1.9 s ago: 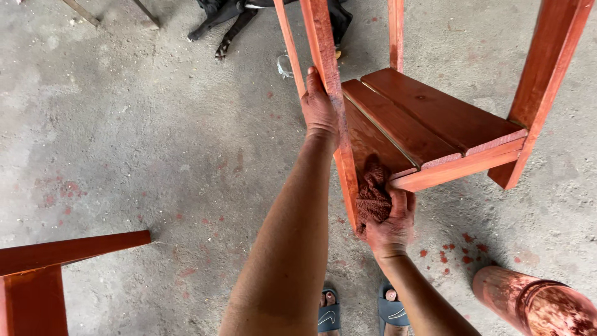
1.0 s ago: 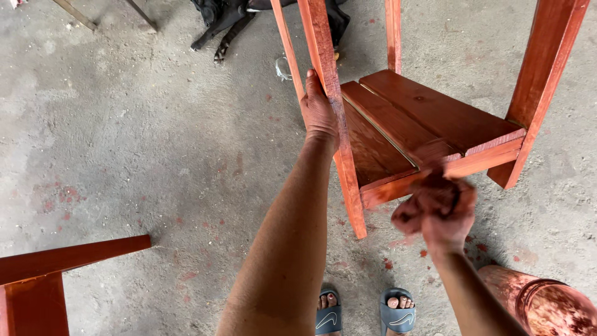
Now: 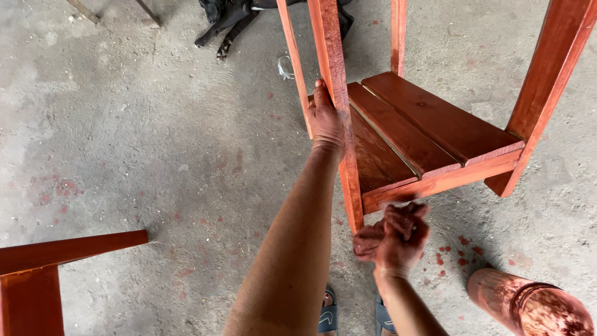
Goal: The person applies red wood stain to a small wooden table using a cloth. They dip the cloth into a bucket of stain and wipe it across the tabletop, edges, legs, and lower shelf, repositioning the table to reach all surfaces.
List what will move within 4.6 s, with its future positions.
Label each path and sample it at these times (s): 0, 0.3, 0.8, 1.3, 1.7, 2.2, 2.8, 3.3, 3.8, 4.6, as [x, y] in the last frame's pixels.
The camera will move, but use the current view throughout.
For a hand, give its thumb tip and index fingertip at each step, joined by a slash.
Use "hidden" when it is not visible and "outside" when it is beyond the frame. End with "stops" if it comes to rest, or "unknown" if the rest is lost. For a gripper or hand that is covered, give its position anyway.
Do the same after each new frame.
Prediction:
red-stained wooden table: [424, 121] [426, 121] [424, 98] [448, 46] [461, 49] [449, 70] [446, 52] [443, 61] [435, 105] [452, 142]
red-stained cloth: [384, 231] [370, 230] [358, 196] [364, 183] [368, 182] [375, 180] [385, 176] [365, 206] [365, 260] hidden
left hand: [317, 81]/[337, 84] [324, 90]/[344, 92] [333, 127]/[346, 129] [338, 159]/[355, 166] [316, 145]/[324, 140] [322, 155]/[326, 153] [328, 58]/[360, 44] [310, 42]/[349, 19] [322, 94]/[362, 70] [336, 169]/[364, 145]
right hand: [385, 215]/[402, 213] [370, 218]/[388, 217] [368, 180]/[392, 176] [382, 164]/[398, 157] [445, 139]/[422, 125] [443, 159]/[416, 145] [432, 112]/[396, 112] [357, 183]/[353, 166] [354, 216]/[350, 212] [415, 220]/[405, 201]

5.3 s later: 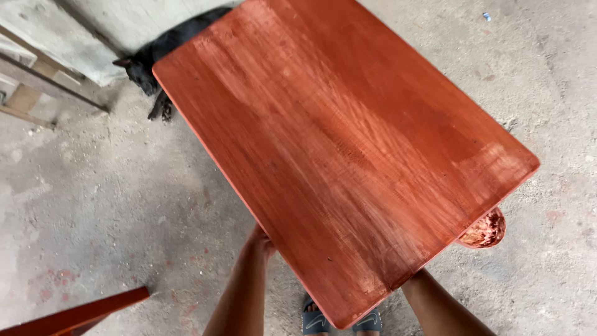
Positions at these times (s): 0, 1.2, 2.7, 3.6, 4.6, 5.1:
red-stained wooden table: [331, 154] [318, 153] stops
red-stained cloth: hidden [486, 201] [456, 242] [450, 247] [461, 233] [553, 221]
bucket of red stain: [482, 229] [482, 229] [482, 229] [458, 239] [509, 260] outside
left hand: [271, 206]/[282, 204] [455, 219]/[476, 161] [439, 244]/[440, 224] [425, 256]/[417, 245] [441, 250]/[435, 248] [477, 211]/[465, 210]
right hand: [376, 221]/[368, 213] [560, 208]/[494, 180] [463, 247]/[468, 243] [456, 259]/[463, 259] [481, 238]/[464, 223] [572, 215]/[543, 192]

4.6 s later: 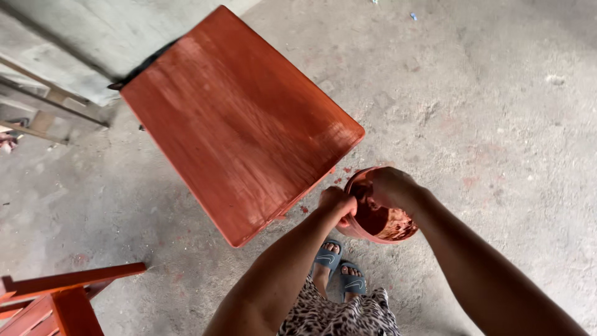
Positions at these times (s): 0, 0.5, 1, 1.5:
red-stained cloth: [366, 196] [355, 168] [134, 185] [98, 199]
bucket of red stain: [378, 207] [375, 185] [217, 198] [145, 213]
left hand: [354, 211]/[351, 211] [335, 171]/[332, 172] [164, 189]/[168, 187] [116, 216]/[116, 216]
right hand: [378, 198]/[369, 189] [359, 163]/[350, 151] [130, 185]/[128, 170] [92, 199]/[92, 186]

